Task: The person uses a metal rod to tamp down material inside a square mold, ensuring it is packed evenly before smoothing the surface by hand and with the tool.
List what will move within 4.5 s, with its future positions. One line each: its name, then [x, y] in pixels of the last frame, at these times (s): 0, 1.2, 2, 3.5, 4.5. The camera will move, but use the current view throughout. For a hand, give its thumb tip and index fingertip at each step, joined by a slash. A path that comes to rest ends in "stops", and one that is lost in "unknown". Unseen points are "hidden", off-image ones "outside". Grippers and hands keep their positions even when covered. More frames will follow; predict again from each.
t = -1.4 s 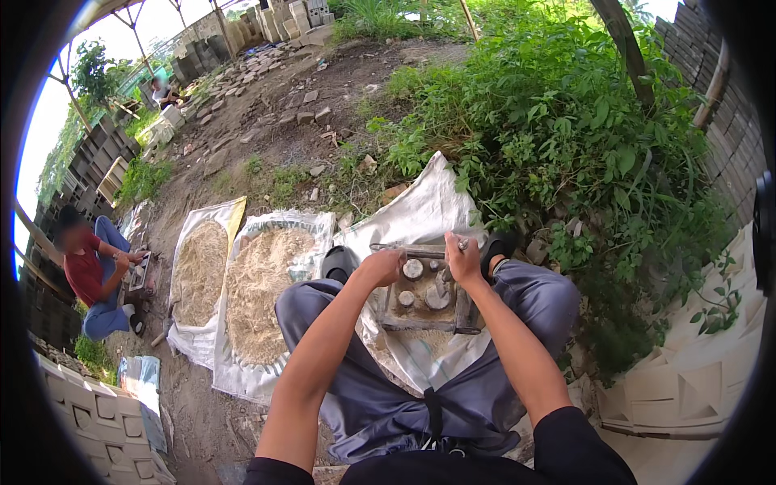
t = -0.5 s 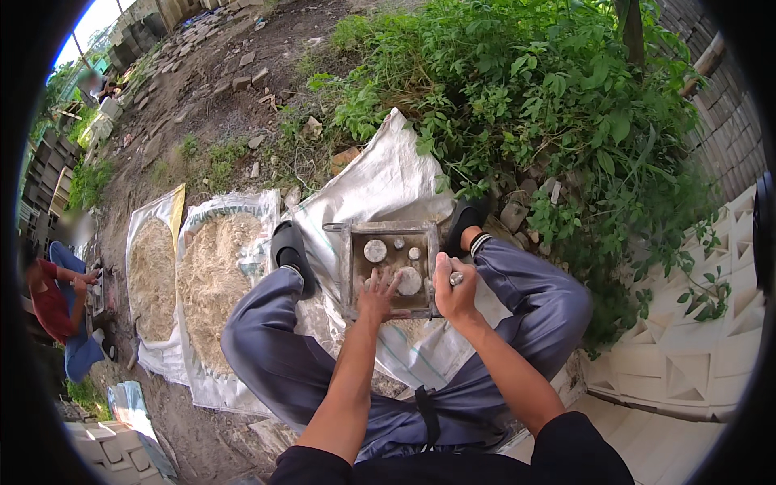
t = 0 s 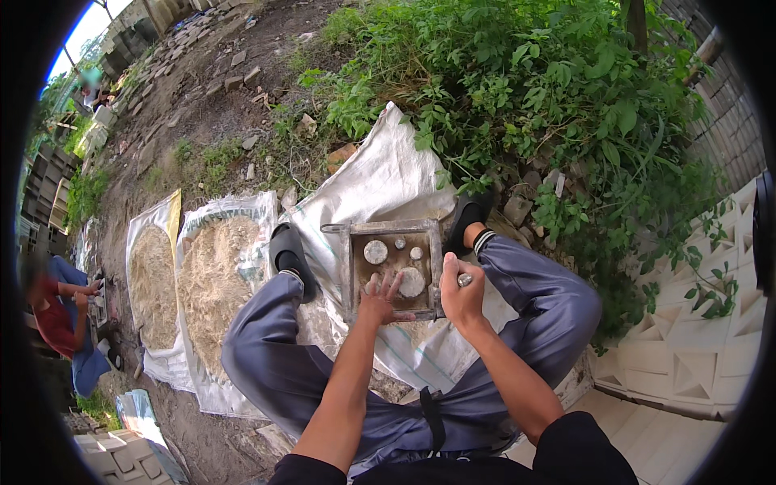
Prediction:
metal tamping rod with flat head: [456, 281] [455, 264] [462, 283] [455, 281] [461, 247]
left hand: [415, 321]/[401, 273] [407, 293]/[390, 253] [412, 328]/[404, 269] stops
right hand: [449, 257]/[445, 281] [447, 241]/[444, 265] [455, 253]/[451, 282] [449, 254]/[449, 279] [461, 217]/[453, 242]

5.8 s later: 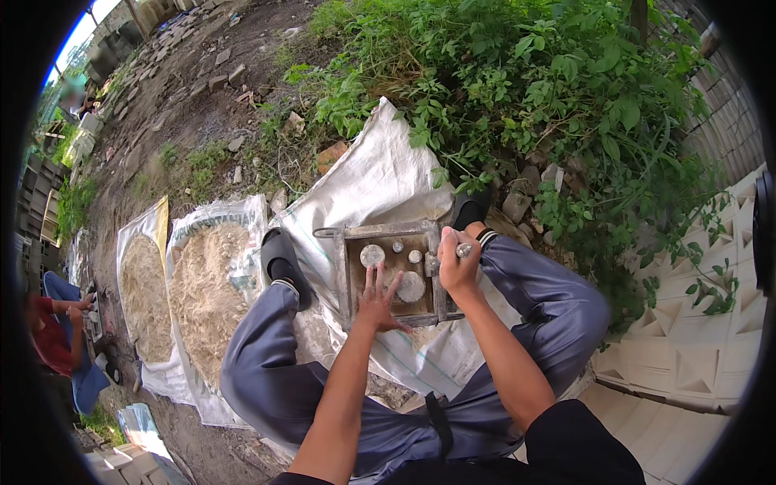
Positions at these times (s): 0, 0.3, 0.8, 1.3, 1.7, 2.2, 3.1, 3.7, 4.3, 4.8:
metal tamping rod with flat head: [453, 255] [458, 268] [444, 304] [447, 293] [428, 305] [390, 305] [357, 303] [384, 319] [429, 303] [450, 278]
right hand: [450, 227]/[448, 250] [449, 243]/[447, 265] [426, 281]/[432, 302] [430, 269]/[443, 301] [419, 283]/[425, 308] [375, 286]/[389, 311] [338, 278]/[349, 307] [369, 298]/[377, 321] [423, 287]/[426, 306] [432, 262]/[439, 292]

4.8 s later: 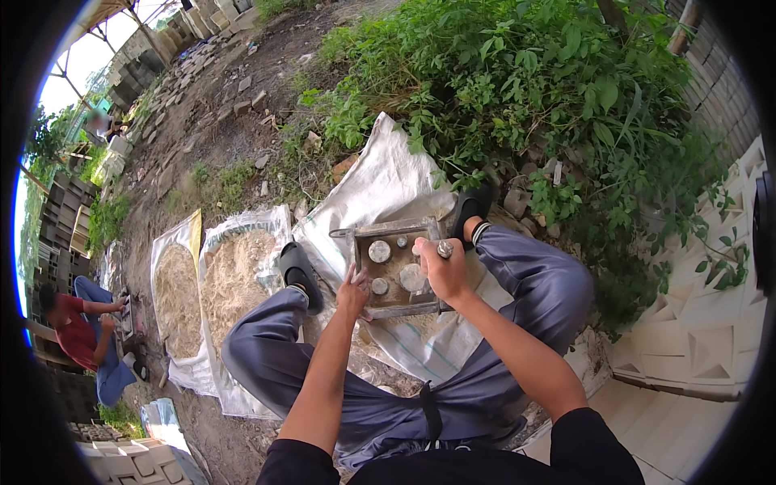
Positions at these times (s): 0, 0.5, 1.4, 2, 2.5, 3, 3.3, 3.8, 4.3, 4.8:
metal tamping rod with flat head: [436, 256] [416, 260] [423, 253] [429, 251] [428, 251] [423, 250] [422, 249] stops
left hand: [367, 320]/[369, 284] [398, 307]/[383, 307] [433, 306]/[430, 294] [371, 289]/[371, 285] [367, 309]/[364, 307] [398, 312]/[388, 312] [412, 313]/[403, 310] [400, 296]/[393, 278] [428, 309]/[421, 306] [422, 309]/[412, 304]
right hand: [419, 242]/[427, 269] [398, 244]/[407, 263] [409, 225]/[422, 249] [418, 220]/[430, 245] [418, 219]/[429, 244] [405, 224]/[418, 249] [406, 222]/[418, 248] [406, 221]/[417, 247] stops

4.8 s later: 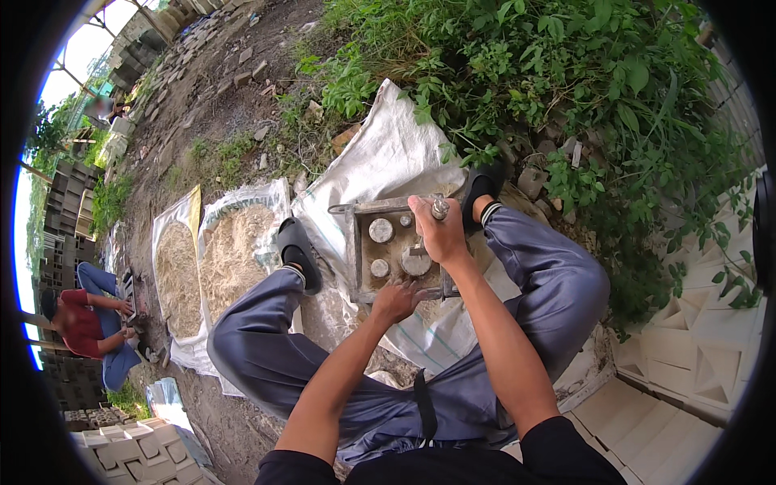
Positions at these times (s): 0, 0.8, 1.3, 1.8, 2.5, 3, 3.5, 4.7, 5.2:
metal tamping rod with flat head: [429, 230] [428, 236] [425, 236] [423, 239] [433, 259] [433, 268] [433, 277] [373, 280] [372, 276]
left hand: [424, 293]/[415, 286] [414, 298]/[409, 288] [403, 292]/[397, 294] [396, 300]/[352, 253] [398, 304]/[353, 252] [399, 305]/[353, 252] [400, 305]/[353, 253] [381, 306]/[356, 251] [379, 306]/[357, 252]
right hand: [412, 197]/[424, 227] [414, 203]/[425, 232] [409, 203]/[421, 232] [404, 211]/[419, 239] [413, 234]/[426, 263] [417, 244]/[427, 274] [415, 253]/[426, 280] [355, 262]/[365, 283] [350, 256]/[362, 282]

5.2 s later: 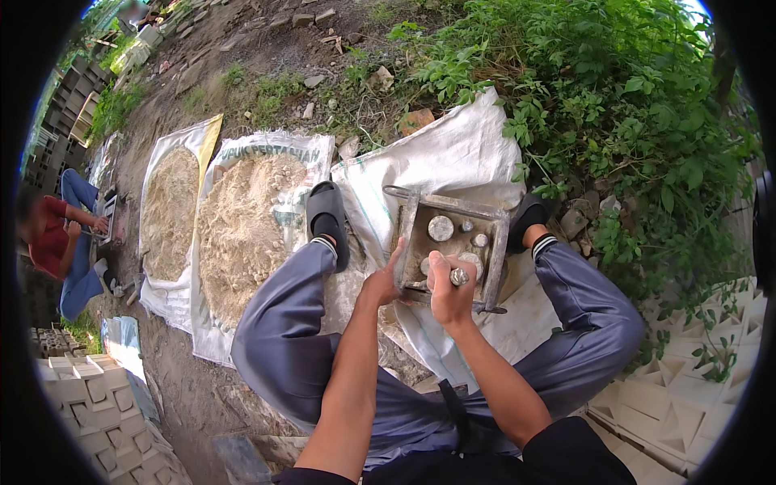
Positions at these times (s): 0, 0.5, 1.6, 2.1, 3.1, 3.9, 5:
metal tamping rod with flat head: [449, 279] [445, 278] [508, 304] [488, 297] [482, 299] [466, 292] [440, 285]
right hand: [431, 251]/[434, 281] [430, 248]/[430, 280] [496, 279]/[490, 302] [479, 282]/[478, 305] [477, 275]/[473, 303] [450, 266]/[449, 294] [426, 261]/[427, 285]

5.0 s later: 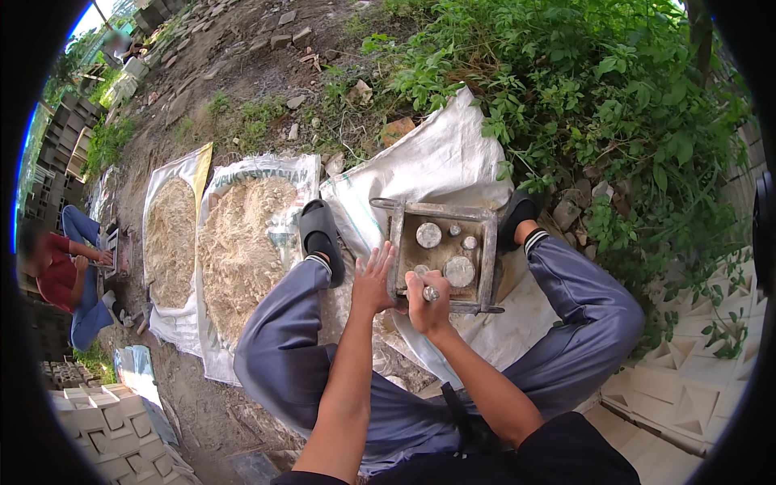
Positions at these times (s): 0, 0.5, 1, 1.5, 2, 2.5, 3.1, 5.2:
metal tamping rod with flat head: [426, 292] [467, 301] [466, 302] [473, 296] [476, 299] [483, 306] [456, 305] [465, 296]
right hand: [410, 271]/[414, 294] [446, 277]/[447, 304] [454, 289]/[459, 303] [464, 297]/[472, 290] [471, 300]/[480, 293] [471, 306]/[478, 300] [449, 306]/[455, 300] [454, 293]/[460, 287]

